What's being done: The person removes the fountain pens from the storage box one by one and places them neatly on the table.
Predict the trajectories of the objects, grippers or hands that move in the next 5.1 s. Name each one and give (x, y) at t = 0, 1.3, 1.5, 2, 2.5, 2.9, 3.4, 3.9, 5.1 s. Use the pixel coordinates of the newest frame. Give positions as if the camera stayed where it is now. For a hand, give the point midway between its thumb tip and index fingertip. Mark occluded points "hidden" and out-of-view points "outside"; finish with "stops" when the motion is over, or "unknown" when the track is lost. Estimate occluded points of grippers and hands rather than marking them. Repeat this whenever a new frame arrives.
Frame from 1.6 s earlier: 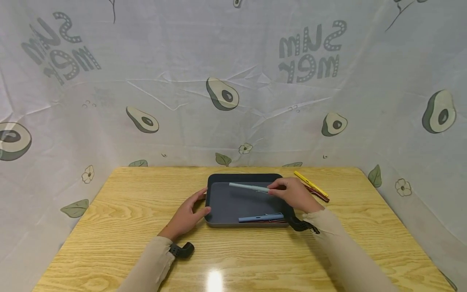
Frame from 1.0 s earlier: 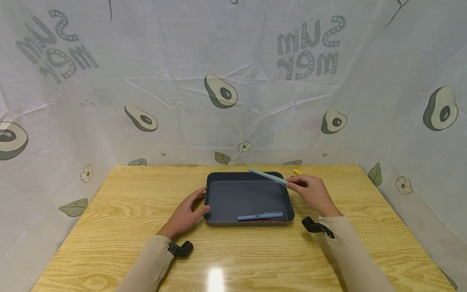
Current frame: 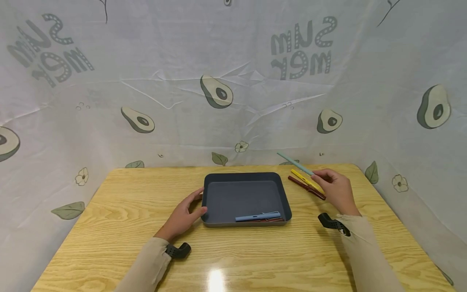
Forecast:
pale teal fountain pen: (296, 165) (311, 173) (311, 174) (310, 177) (310, 177) stops
right hand: (316, 174) (330, 183) (331, 184) (330, 189) (330, 190) (331, 187) (324, 177) (316, 176) (304, 189)

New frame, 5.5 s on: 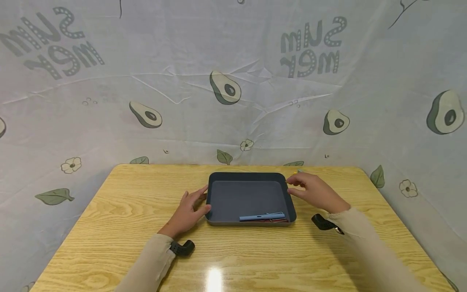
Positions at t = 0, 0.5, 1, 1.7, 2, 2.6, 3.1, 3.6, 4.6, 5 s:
blue fountain pen: (262, 217) (262, 217) (260, 216) (257, 205) (254, 200) (255, 196) (261, 184) (263, 185) stops
right hand: (291, 187) (271, 202) (275, 213) (276, 206) (271, 202) (274, 193) (278, 183) (282, 187) (286, 190) (287, 188)

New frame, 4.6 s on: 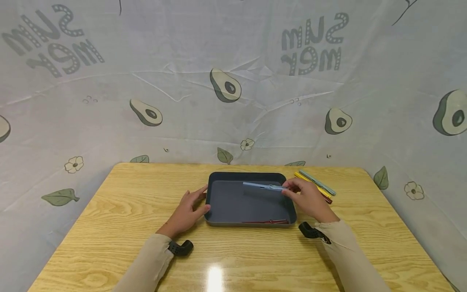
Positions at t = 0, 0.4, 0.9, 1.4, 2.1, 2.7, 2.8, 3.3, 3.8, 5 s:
blue fountain pen: (265, 187) (265, 185) (269, 182) (274, 180) (277, 177) (288, 172) (291, 172) (303, 171) (305, 170) (323, 176)
right hand: (286, 191) (287, 189) (290, 187) (294, 184) (299, 182) (310, 178) (313, 177) (324, 177) (326, 178) (343, 181)

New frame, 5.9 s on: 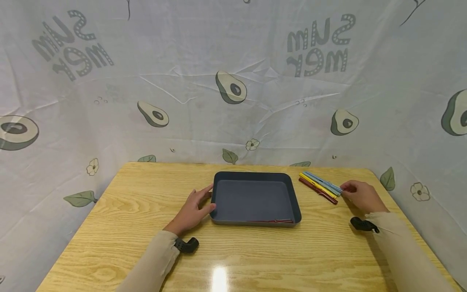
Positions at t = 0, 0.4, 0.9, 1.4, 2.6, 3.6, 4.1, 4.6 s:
red fountain pen: (271, 221) (271, 221) (271, 221) (271, 221) (271, 221) (269, 221) (265, 212) (266, 201)
right hand: (344, 191) (347, 191) (350, 190) (342, 176) (290, 204) (287, 222) (283, 212) (283, 205)

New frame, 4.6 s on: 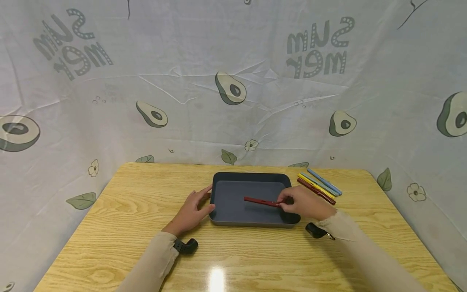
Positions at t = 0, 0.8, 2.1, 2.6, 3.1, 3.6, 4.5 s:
red fountain pen: (265, 202) (273, 187) (288, 182) (311, 174) (326, 176) (328, 179) (325, 181)
right hand: (283, 206) (293, 195) (307, 191) (328, 184) (342, 185) stops

